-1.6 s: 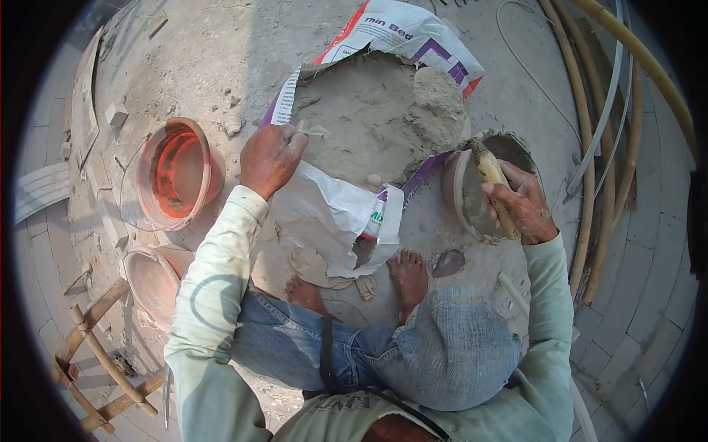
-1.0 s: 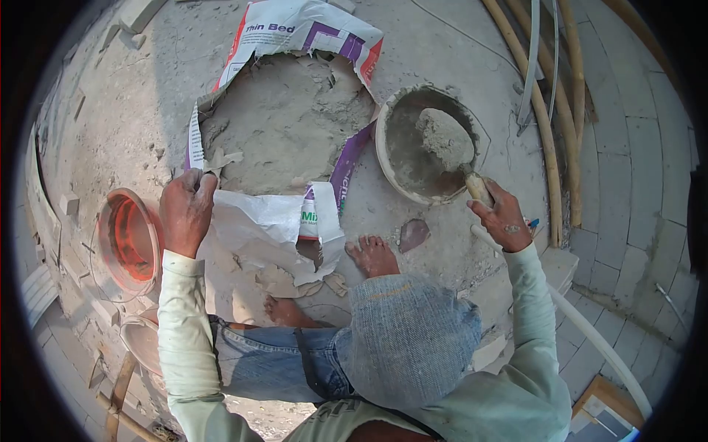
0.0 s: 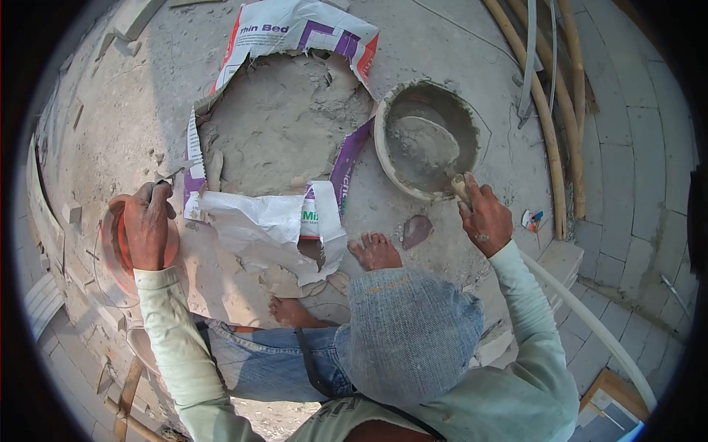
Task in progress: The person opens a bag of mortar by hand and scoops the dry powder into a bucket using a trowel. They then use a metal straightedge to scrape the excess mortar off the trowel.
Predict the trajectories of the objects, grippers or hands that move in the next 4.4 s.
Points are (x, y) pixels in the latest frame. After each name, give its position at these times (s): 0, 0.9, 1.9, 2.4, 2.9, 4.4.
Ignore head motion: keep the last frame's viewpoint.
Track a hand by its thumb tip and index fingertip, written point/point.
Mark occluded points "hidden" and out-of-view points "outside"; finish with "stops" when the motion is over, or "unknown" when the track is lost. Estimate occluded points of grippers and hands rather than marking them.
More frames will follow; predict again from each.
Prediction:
wooden-handled trowel: (439, 158) (291, 126) (264, 167) (250, 173) (241, 167) (441, 150)
torn paper scrap: (177, 170) (143, 206) hidden hidden hidden hidden
left hand: (163, 181)/(168, 196) (162, 209)/(142, 205) (207, 178)/(174, 158) (195, 180)/(191, 184) stops
right hand: (464, 208)/(470, 173) (342, 148)/(332, 117) (294, 181)/(292, 159) (269, 186)/(276, 169) (271, 178)/(270, 163) (465, 192)/(471, 164)

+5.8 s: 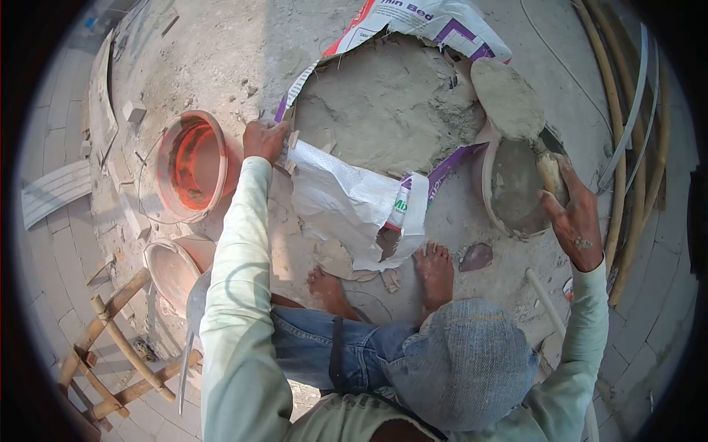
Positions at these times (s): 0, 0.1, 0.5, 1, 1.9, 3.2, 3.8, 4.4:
wooden-handled trowel: (524, 124) (458, 105) (373, 104) (362, 119) (345, 127) (541, 204) (551, 200) (432, 98)
right hand: (545, 190)/(554, 154) (502, 161)/(504, 123) (398, 134)/(398, 112) (392, 149)/(390, 122) (379, 157)/(376, 135) (544, 255)/(559, 231) (552, 260)/(571, 230) (468, 155)/(474, 116)

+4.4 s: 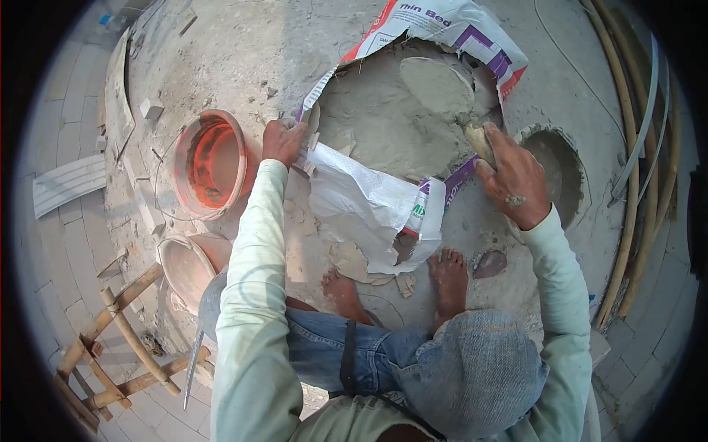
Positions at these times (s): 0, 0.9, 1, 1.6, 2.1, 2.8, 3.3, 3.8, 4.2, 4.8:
wooden-handled trowel: (451, 104) (363, 143) (358, 140) (407, 118) (456, 126) (574, 200) (490, 139) (474, 119) (548, 173) (552, 205)
left hand: (302, 125)/(301, 134) (303, 127)/(301, 136) (303, 127)/(301, 136) (304, 125)/(302, 134) (304, 125)/(304, 134) (310, 121)/(305, 126) (433, 108)/(429, 83) (344, 67)/(335, 69) (244, 62)/(240, 60) (270, 68)/(260, 51)
right hand: (486, 161)/(492, 122) (386, 162)/(386, 140) (380, 159)/(381, 141) (438, 152)/(443, 129) (492, 183)/(489, 155) (578, 262)/(581, 236) (532, 202)/(527, 169) (519, 183)/(511, 153) (565, 239)/(565, 207) (552, 262)/(570, 233)

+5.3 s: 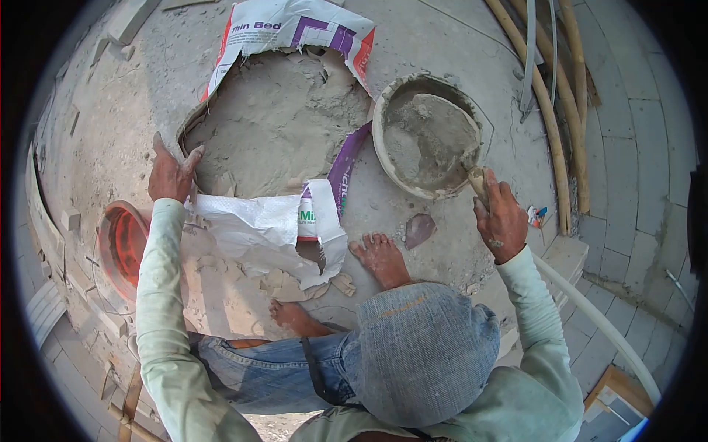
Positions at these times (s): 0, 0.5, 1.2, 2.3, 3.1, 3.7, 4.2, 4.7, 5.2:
wooden-handled trowel: (456, 141) (310, 97) (244, 139) (241, 189) (253, 139) (436, 126) (454, 158) (470, 144) (329, 116)
left hand: (200, 145)/(157, 132) (196, 160)/(164, 146) (181, 162)/(174, 169) stops
right hand: (480, 203)/(487, 167) (361, 139)/(354, 102) (277, 156)/(271, 135) (265, 195)/(262, 175) (295, 150)/(290, 133) (477, 182)/(468, 154) (481, 210)/(487, 175) (490, 207)/(499, 171) (391, 160)/(376, 117)

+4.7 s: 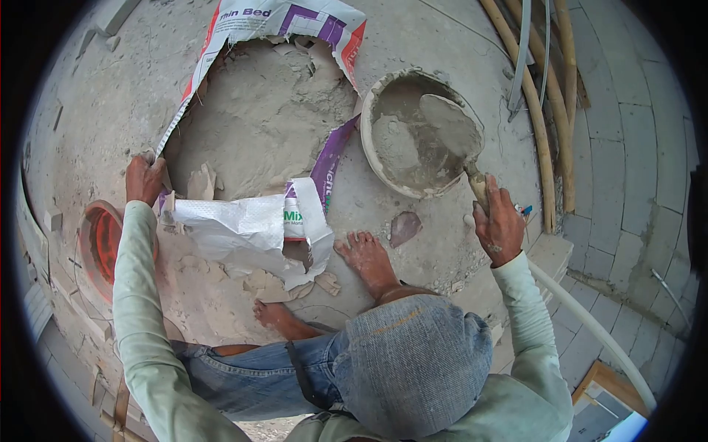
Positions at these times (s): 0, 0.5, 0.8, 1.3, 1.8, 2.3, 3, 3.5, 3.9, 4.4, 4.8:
wooden-handled trowel: (461, 144) (317, 113) (267, 145) (262, 170) (256, 186) (250, 173) (303, 148) (437, 152) (444, 150) (447, 142) (451, 141)
torn Thin Bed mortar bag: (265, 130) (252, 138) (250, 139) (250, 137) (252, 135) (249, 135) (262, 129) stops
right hand: (479, 208)/(490, 172) (381, 160)/(368, 115) (316, 161)/(302, 133) (303, 178)/(289, 153) (285, 188)/(274, 165) (295, 180)/(281, 168) (363, 176)/(344, 149) (472, 203)/(464, 176) (467, 199)/(474, 172) (465, 200)/(478, 165) (472, 200)/(480, 164)

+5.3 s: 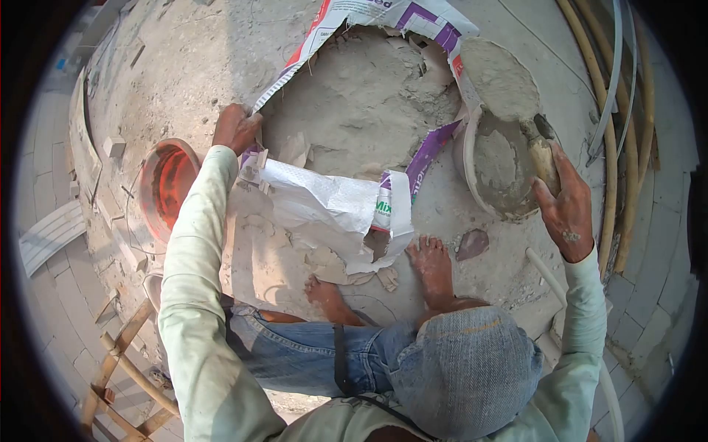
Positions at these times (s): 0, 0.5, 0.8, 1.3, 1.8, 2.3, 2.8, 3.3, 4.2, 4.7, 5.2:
wooden-handled trowel: (518, 106) (340, 117) (337, 126) (349, 91) (365, 133) (356, 147) (361, 146) (379, 82) (355, 106) (330, 111) (317, 133)
right hand: (537, 178)/(549, 139) (379, 149)/(372, 122) (378, 152)/(371, 127) (395, 121)/(384, 94) (415, 156)/(401, 131) (413, 160)/(398, 137) (418, 156)/(399, 134) (420, 114)/(419, 93) (389, 135)/(391, 115) (358, 135)/(359, 117) (348, 154)/(345, 135)

